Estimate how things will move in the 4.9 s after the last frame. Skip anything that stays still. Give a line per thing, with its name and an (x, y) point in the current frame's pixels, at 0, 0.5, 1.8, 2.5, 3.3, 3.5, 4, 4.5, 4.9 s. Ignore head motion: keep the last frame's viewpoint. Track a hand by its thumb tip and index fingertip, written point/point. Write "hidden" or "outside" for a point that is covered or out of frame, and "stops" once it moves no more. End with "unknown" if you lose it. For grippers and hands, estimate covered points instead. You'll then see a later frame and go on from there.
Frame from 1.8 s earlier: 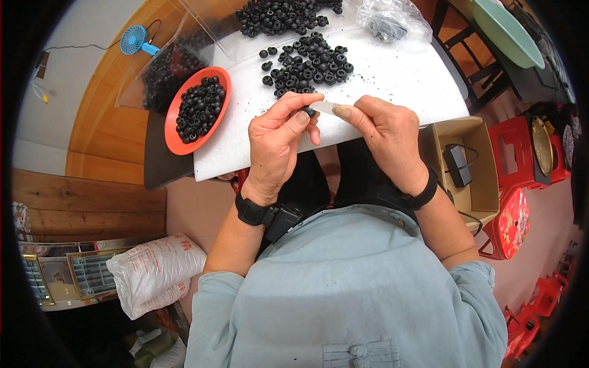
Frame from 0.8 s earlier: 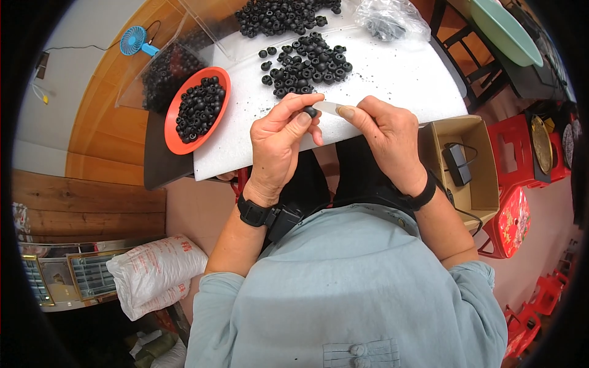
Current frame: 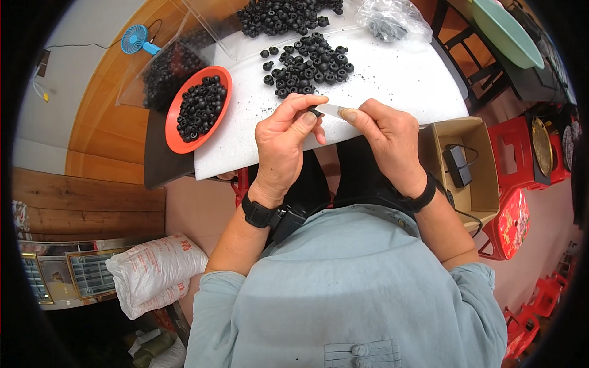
small knife: (341, 112) (353, 114) (352, 113) (345, 102) (345, 97) (338, 103) (338, 105) stops
black plastic bead: (315, 112) (252, 93) hidden hidden hidden hidden hidden hidden hidden
black plastic bead: hidden hidden (274, 111) (291, 109) (312, 104) (310, 105) stops
left hand: (314, 114)/(325, 100) (252, 101)/(260, 83) (282, 111)/(278, 109) (289, 112)/(291, 103) (306, 106)/(318, 91) (305, 108)/(318, 90) stops
right hand: (345, 111)/(363, 127) (355, 112)/(367, 126) (355, 114)/(367, 125) (351, 106)/(362, 104) (349, 98)/(361, 110) (342, 103)/(361, 117) (340, 105)/(364, 120) (340, 109)/(362, 123) (342, 110)/(363, 123)

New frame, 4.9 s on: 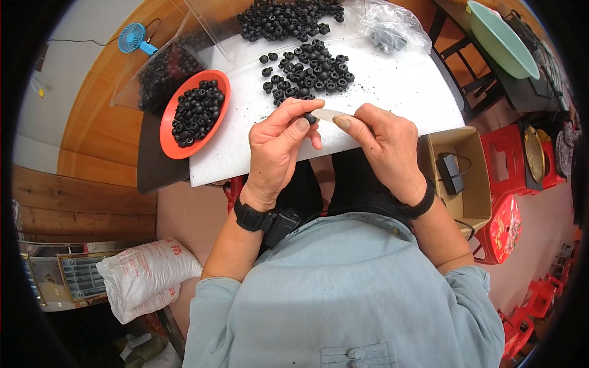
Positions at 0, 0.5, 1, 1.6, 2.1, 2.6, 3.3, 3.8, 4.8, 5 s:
small knife: (336, 118) (333, 126) (338, 117) (373, 115) (369, 112) (367, 115) (359, 109) (372, 115) (338, 125) (341, 120)
black plastic bead: hidden hidden hidden hidden hidden hidden hidden (283, 104) (291, 133) (292, 133)
small bunch of black beads: (270, 72) (270, 72) (270, 72) (270, 72) (272, 67) (286, 62) (271, 92) stops
left hand: (306, 120)/(320, 102) (308, 119)/(323, 108) (307, 119)/(320, 101) (206, 101)/(210, 83) (292, 76)/(274, 57) (304, 70)/(288, 56) (271, 117)/(269, 95) (284, 110)/(279, 100) (288, 138)/(288, 129) (288, 138)/(291, 131)
right hand: (340, 119)/(361, 133) (337, 125)/(358, 132) (341, 119)/(359, 132) (376, 117)/(372, 132) (374, 115)/(369, 130) (370, 116)/(370, 134) (367, 111)/(370, 127) (402, 125)/(377, 107) (347, 124)/(361, 126) (350, 121)/(364, 122)

